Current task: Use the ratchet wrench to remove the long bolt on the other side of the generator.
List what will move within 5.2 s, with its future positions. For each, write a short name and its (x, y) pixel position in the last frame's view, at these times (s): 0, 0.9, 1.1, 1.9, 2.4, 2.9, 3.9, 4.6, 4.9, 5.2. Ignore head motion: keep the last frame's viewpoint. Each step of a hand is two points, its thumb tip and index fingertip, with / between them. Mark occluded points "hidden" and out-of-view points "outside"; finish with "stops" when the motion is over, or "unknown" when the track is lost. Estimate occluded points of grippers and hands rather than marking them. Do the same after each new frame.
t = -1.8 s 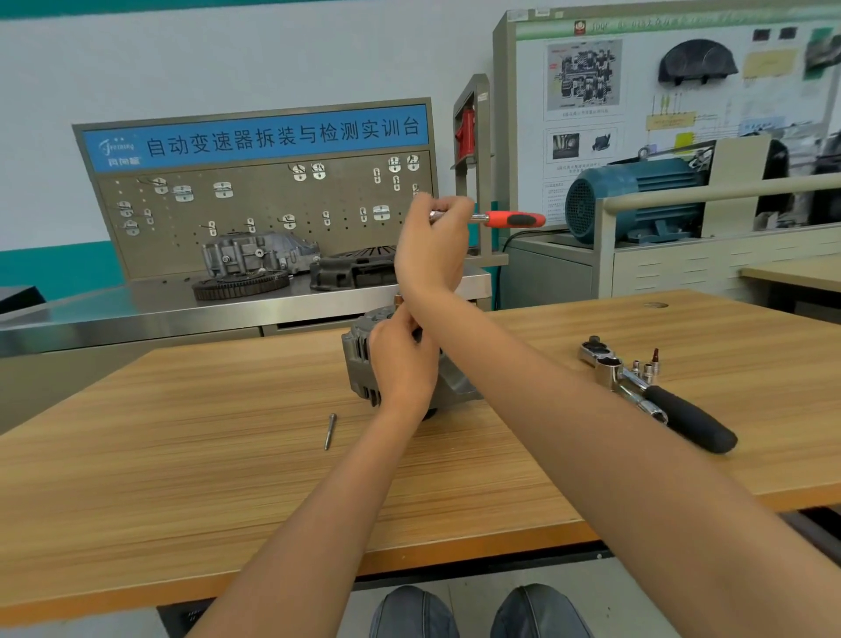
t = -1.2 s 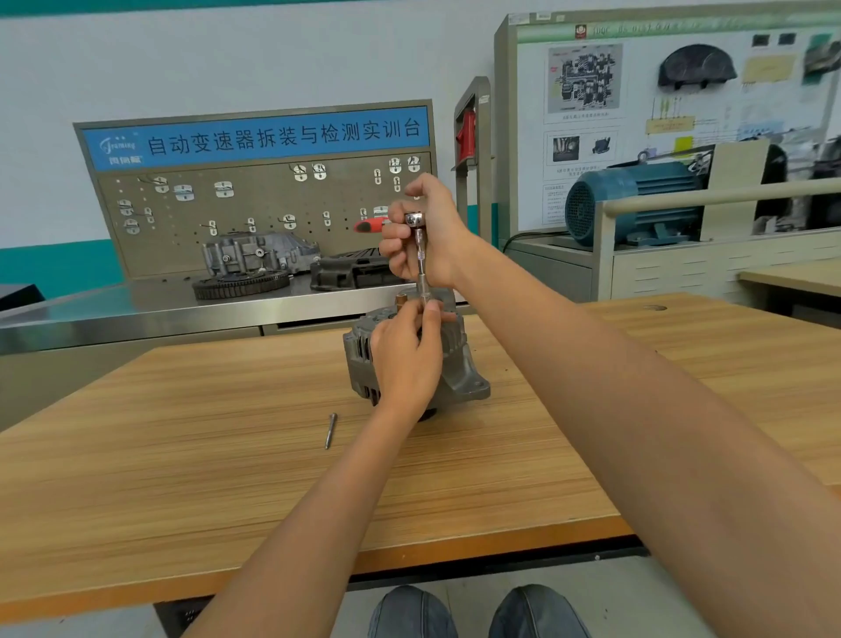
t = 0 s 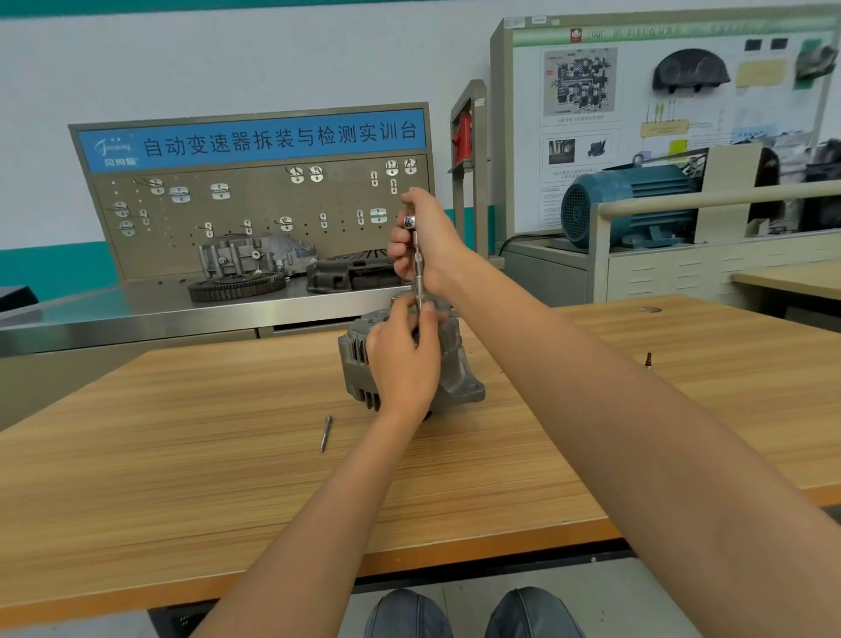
red-handled ratchet wrench: (411, 225) (479, 223) (481, 220) (372, 230) (469, 217) (434, 206) (474, 222) (377, 226) (397, 224) (470, 218)
left hand: (424, 298)/(432, 301) (417, 329)/(425, 344) (420, 325)/(429, 333) (425, 302)/(442, 308) (415, 329)/(428, 344) (425, 315)/(432, 325) (413, 331)/(426, 336) (432, 300)/(443, 312) (429, 306)/(441, 322) (415, 328)/(425, 345)
right hand: (401, 204)/(403, 223) (428, 192)/(423, 219) (414, 196)/(423, 213) (378, 197)/(386, 228) (424, 203)/(411, 220) (404, 202)/(397, 220) (430, 204)/(420, 218) (389, 208)/(398, 222) (407, 206)/(400, 222) (413, 204)/(413, 215)

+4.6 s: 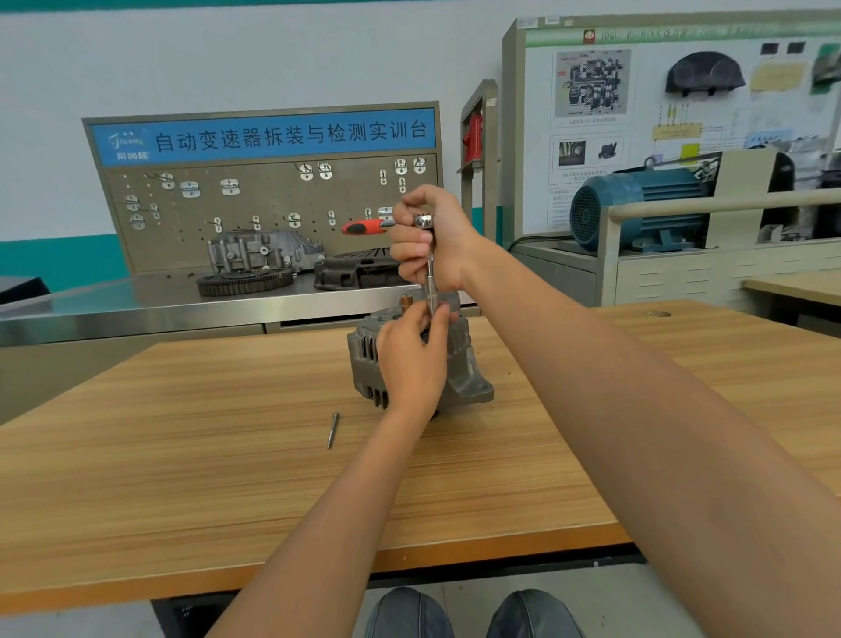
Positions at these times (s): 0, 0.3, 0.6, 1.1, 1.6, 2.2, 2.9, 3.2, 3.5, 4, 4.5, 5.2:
red-handled ratchet wrench: (390, 224) (409, 222) (484, 218) (395, 225) (478, 218) (419, 221) (478, 215) (474, 212) (403, 222) (398, 221) (489, 224) (417, 221)
left hand: (443, 299)/(454, 312) (439, 306)/(452, 321) (425, 327)/(435, 344) (438, 300)/(453, 314) (427, 326)/(437, 340) (437, 303)/(444, 314) (422, 327)/(435, 342) (430, 325)/(435, 338) (434, 303)/(442, 306) (440, 303)/(449, 313) (435, 314)/(444, 326) (438, 301)/(446, 306)
right hand: (402, 206)/(412, 220) (420, 205)/(413, 220) (427, 203)/(426, 214) (408, 195)/(412, 223) (446, 202)/(424, 219) (440, 188)/(418, 217) (432, 205)/(421, 219) (427, 203)/(418, 219) (411, 202)/(413, 221) (414, 200)/(413, 217) (441, 207)/(436, 218) (420, 201)/(413, 218)

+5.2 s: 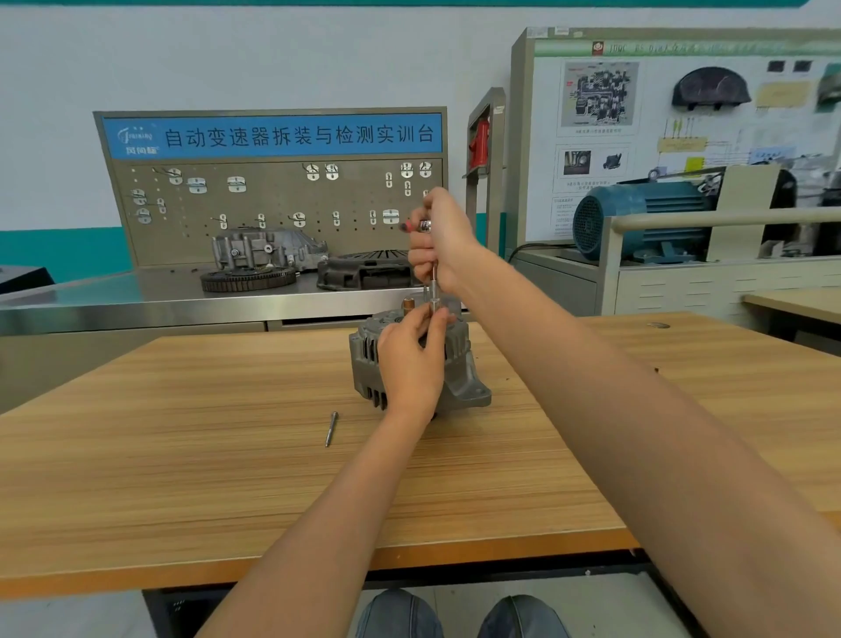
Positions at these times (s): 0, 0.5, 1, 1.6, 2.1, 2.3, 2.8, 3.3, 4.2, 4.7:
red-handled ratchet wrench: (422, 226) (508, 245) (384, 231) (483, 225) (396, 230) (403, 230) (487, 235) (403, 228) (479, 228) (421, 228)
left hand: (440, 305)/(447, 310) (442, 308)/(444, 307) (441, 308)/(455, 302) (432, 320)/(442, 332) (439, 307)/(449, 296) (440, 304)/(450, 299) (448, 303)/(438, 298) (440, 308)/(431, 310) (418, 303)/(432, 308) (438, 306)/(451, 302)
right hand: (426, 206)/(418, 223) (470, 224)/(461, 225) (399, 219)/(407, 224) (445, 211)/(428, 221) (407, 226)/(412, 224) (416, 224)/(420, 224) (453, 214)/(439, 225) (411, 222)/(402, 227) (447, 206)/(427, 226) (411, 220)/(411, 224)

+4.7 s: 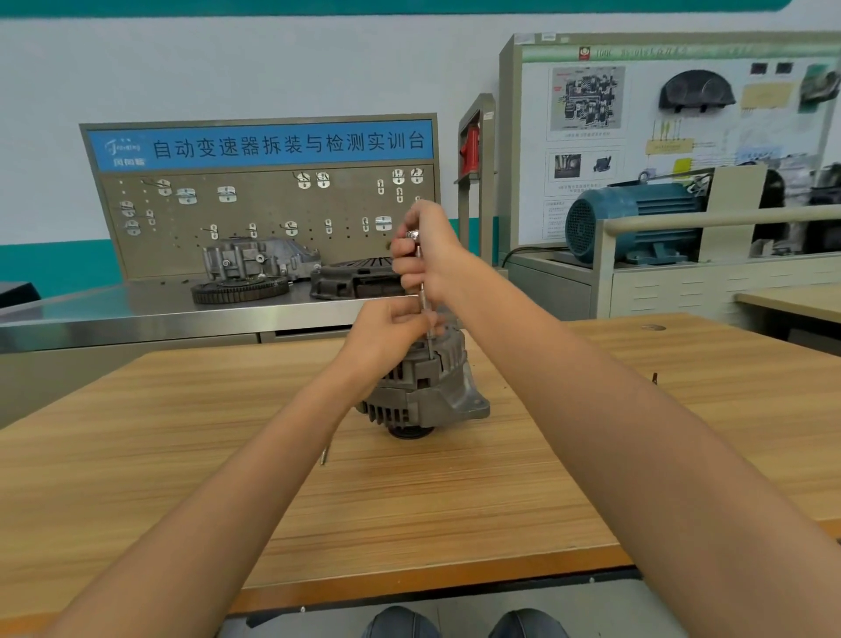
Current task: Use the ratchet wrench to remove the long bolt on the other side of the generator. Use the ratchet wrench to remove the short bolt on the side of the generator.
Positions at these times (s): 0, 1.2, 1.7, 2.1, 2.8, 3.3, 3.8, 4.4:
red-handled ratchet wrench: (414, 238) (529, 251) (517, 308) (515, 311) (535, 312) (511, 350) (501, 356) (528, 339)
long steel bolt: (430, 345) (431, 340) (369, 302) (312, 433) (334, 426) (328, 433) (320, 442) hidden
left hand: (433, 317)/(446, 312) (440, 341)/(435, 332) (364, 275)/(366, 273) (324, 404)/(325, 406) (331, 425)/(327, 419) (338, 387)/(318, 373) (426, 357)/(356, 324) (370, 348)/(347, 325)
right hand: (403, 230)/(403, 235) (476, 220)/(488, 223) (467, 294)/(474, 291) (465, 309)/(473, 305) (486, 308)/(494, 305) (467, 352)/(473, 347) (471, 351)/(475, 349) (479, 332)/(486, 334)

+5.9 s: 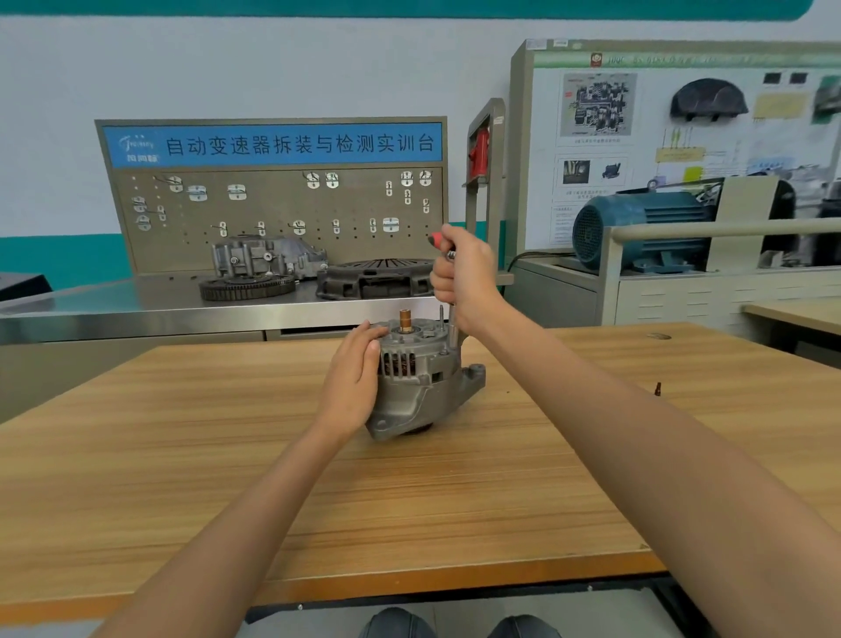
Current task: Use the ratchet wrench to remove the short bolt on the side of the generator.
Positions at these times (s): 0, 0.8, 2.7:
red-handled ratchet wrench: (447, 250) (421, 261) (459, 260)
left hand: (372, 340)/(385, 324) (442, 322)/(447, 324) (469, 322)/(454, 330)
right hand: (441, 235)/(450, 252) (426, 246)/(433, 259) (461, 262)/(457, 258)

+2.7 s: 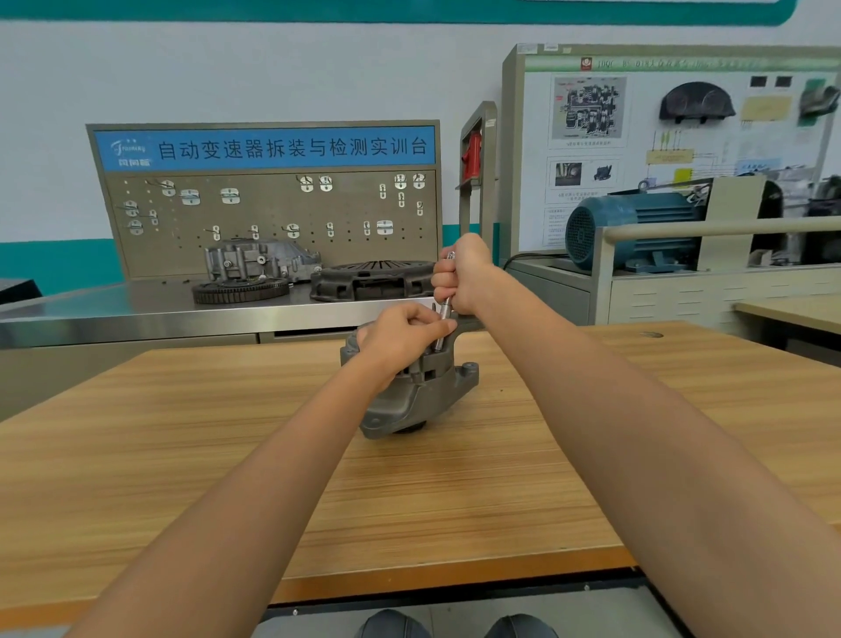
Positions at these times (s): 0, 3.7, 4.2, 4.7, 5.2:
red-handled ratchet wrench: (451, 258) (482, 256) (475, 257) (469, 257) (441, 272)
left hand: (461, 319)/(446, 327) (450, 310)/(452, 306) (445, 306)/(446, 308) (448, 304)/(448, 303) (445, 312)/(452, 309)

